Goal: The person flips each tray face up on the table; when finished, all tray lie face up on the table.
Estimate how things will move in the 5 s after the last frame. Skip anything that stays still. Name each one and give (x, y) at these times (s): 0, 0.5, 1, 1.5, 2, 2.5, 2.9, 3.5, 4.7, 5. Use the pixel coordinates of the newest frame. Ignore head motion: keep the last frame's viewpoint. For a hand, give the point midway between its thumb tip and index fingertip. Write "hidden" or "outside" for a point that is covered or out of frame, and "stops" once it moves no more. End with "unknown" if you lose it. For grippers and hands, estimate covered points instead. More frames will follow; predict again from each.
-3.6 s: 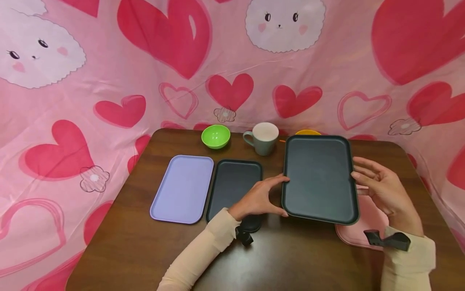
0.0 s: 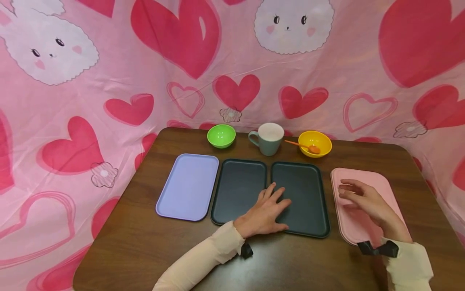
left hand: (291, 217) (325, 228) (342, 231) (350, 240) (351, 242) (355, 243) (359, 240) (362, 239) (360, 231) (359, 226)
right hand: (342, 188) (375, 182) (384, 182) stops

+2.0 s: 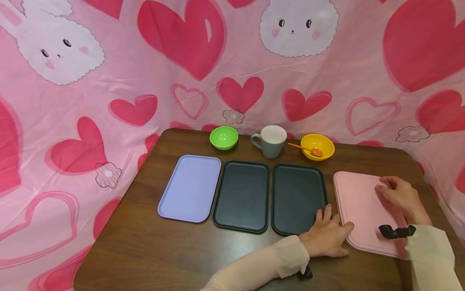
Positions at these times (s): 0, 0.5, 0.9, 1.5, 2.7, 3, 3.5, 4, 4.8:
left hand: (354, 246) (358, 246) (362, 244) (365, 242) (363, 235) (362, 230) (354, 223) stops
right hand: (385, 182) (384, 183) (385, 183) (384, 186) (384, 185) (384, 185) (384, 186) (382, 187) (379, 190)

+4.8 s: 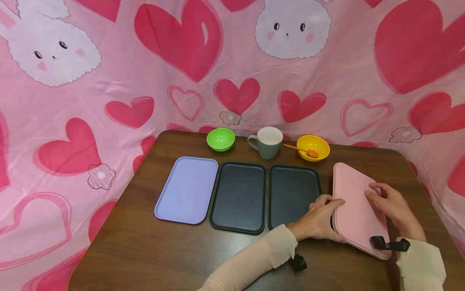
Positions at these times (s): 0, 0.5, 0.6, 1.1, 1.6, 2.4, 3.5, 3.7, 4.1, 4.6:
pink rectangular tray: (361, 209) (361, 208) (360, 208) (361, 208) (361, 207) (359, 205) (354, 202) stops
left hand: (350, 223) (351, 222) (351, 222) (352, 222) (355, 221) (360, 220) (364, 220) (365, 221) (368, 225) (370, 227)
right hand: (374, 190) (366, 190) (364, 190) (360, 190) (358, 189) (359, 189) (358, 197) (359, 197) (361, 200) (364, 200)

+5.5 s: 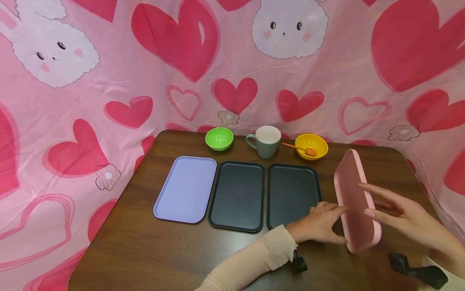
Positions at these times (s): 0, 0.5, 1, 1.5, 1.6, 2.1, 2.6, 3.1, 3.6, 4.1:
pink rectangular tray: (355, 200) (358, 201) (362, 202) (367, 202) (368, 203) (374, 204) (379, 206) (378, 203) (379, 202) (377, 199)
left hand: (353, 228) (353, 236) (353, 238) (355, 239) (355, 239) (354, 241) (354, 238) (351, 222) (349, 216) (348, 212)
right hand: (368, 200) (376, 200) (382, 202) (395, 203) (397, 203) (406, 204) (418, 208) (420, 206) (424, 205) (425, 205)

